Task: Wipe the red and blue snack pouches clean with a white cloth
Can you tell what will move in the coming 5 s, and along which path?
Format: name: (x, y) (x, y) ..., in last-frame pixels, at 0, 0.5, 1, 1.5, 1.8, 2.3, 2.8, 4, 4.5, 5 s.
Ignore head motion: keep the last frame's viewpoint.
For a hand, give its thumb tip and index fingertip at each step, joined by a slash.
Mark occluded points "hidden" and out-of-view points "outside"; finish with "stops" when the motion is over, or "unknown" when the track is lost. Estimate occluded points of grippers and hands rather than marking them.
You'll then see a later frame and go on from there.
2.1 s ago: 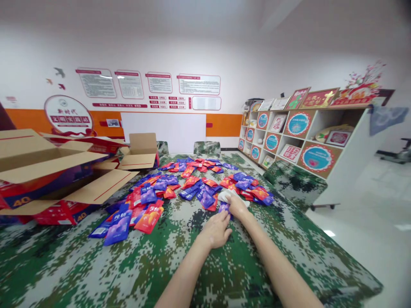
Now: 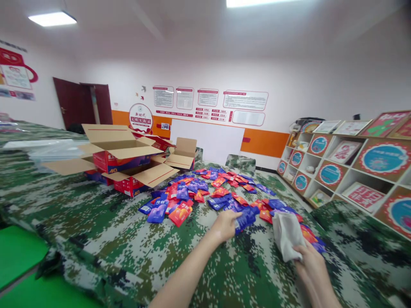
white cloth: (288, 235) (286, 233) (285, 232) (286, 234) (283, 234) (290, 235) (295, 236) (258, 241) (263, 228) (263, 228)
blue snack pouch: (245, 219) (185, 181) hidden hidden hidden hidden hidden hidden hidden hidden
blue snack pouch: (234, 208) (234, 208) (234, 208) (243, 212) (240, 218) (254, 227) (270, 237) hidden (260, 244) (260, 244)
left hand: (233, 220)/(242, 213) (184, 184)/(187, 179) (189, 186)/(191, 180) (250, 232)/(247, 217) (240, 226)/(242, 222) (244, 232)/(262, 223) (272, 262)/(277, 248) (257, 271)/(263, 263) (257, 272)/(264, 255) (257, 272)/(265, 261)
right hand: (293, 247)/(294, 232) (291, 245)/(291, 229) (293, 245)/(290, 226) (295, 249)/(288, 227) (293, 248)/(286, 227) (298, 249)/(294, 229) (304, 250)/(300, 233) (262, 259)/(251, 239) (263, 235)/(260, 235) unknown

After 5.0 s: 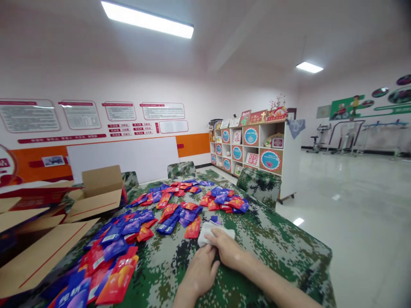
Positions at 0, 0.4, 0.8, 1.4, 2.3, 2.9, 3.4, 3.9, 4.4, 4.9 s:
white cloth: (212, 220) (212, 220) (220, 212) (228, 212) (230, 213) (215, 213) (210, 227) (207, 216) (209, 227) (212, 218)
blue snack pouch: (212, 237) (212, 237) (214, 234) (217, 227) (215, 231) (215, 232) (214, 240) (213, 234) (212, 240) (216, 236)
left hand: (218, 263)/(221, 247) (218, 263)/(219, 243) (220, 261)/(219, 242) (220, 241)/(217, 227) (211, 238)/(215, 236) (223, 265)/(223, 243) (222, 264)/(222, 243) (222, 264)/(222, 244) (222, 264)/(221, 243) (226, 254)/(220, 241)

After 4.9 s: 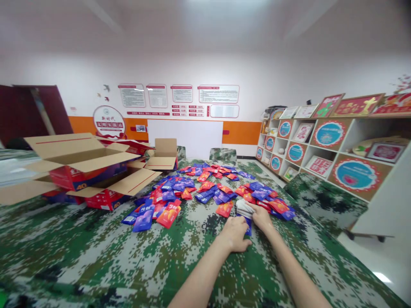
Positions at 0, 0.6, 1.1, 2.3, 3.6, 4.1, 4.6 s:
white cloth: (245, 208) (263, 211) hidden (263, 211) (237, 222) (241, 208) (240, 207)
blue snack pouch: (247, 225) (246, 217) (184, 180) hidden hidden hidden hidden
red snack pouch: (225, 209) (225, 209) (225, 209) (226, 208) (242, 214) (239, 225) (240, 224)
left hand: (253, 245)/(249, 231) (244, 235)/(251, 223) (181, 190)/(189, 179) (233, 224)/(233, 209) (240, 248)/(240, 246) (241, 251)/(245, 233) (242, 252)/(246, 234)
right hand: (254, 213)/(246, 205) (266, 216)/(267, 206) unknown

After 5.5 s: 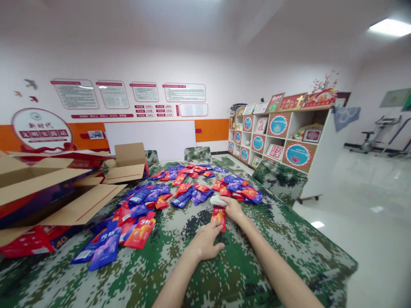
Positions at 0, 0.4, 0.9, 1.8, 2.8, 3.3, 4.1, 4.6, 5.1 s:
white cloth: (218, 201) (234, 202) (235, 200) (235, 201) (211, 211) (212, 200) (214, 201) (215, 201) (224, 205)
red snack pouch: (219, 219) (221, 215) (212, 207) (215, 212) (214, 214) (213, 215) (211, 217) (216, 215) (190, 202)
left hand: (225, 246)/(225, 225) (228, 230)/(223, 214) (210, 214)/(214, 213) (210, 220)/(216, 212) (220, 242)/(220, 223) (220, 242)/(219, 223) (220, 242)/(218, 224) (227, 228)/(216, 211) unknown
right hand: (227, 207)/(219, 197) (239, 205)/(236, 196) (240, 206)/(238, 197) (240, 206)/(237, 197) (213, 218)/(206, 212) (219, 204)/(210, 199) unknown

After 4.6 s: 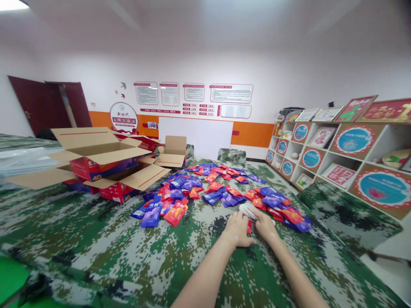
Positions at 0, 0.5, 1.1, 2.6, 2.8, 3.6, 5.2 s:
white cloth: (249, 210) (258, 218) (258, 218) (236, 203) (234, 203) (247, 212) (233, 210)
red snack pouch: (249, 226) (223, 203) (198, 181) hidden hidden hidden hidden
blue snack pouch: (213, 197) (213, 197) (213, 197) (209, 197) (208, 194) (230, 221) (227, 223)
right hand: (260, 222)/(248, 208) (270, 227)/(261, 213) (271, 228)/(260, 213) (248, 210)/(238, 198) (246, 209)/(236, 198) (259, 219)/(251, 207) (233, 216)/(228, 211)

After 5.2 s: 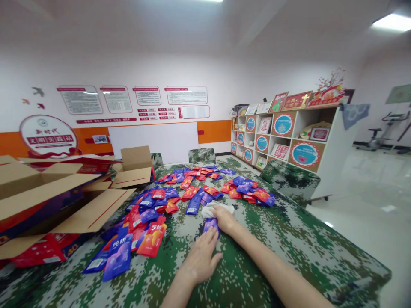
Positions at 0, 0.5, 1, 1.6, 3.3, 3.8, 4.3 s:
white cloth: (213, 210) hidden hidden (223, 214) (231, 215) (232, 214) (205, 234)
blue snack pouch: (211, 227) (213, 217) (210, 228) (210, 229) hidden (212, 227) (211, 220)
left hand: (221, 257)/(220, 233) (220, 257)/(221, 242) (221, 257)/(220, 233) (221, 258)/(220, 233) unknown

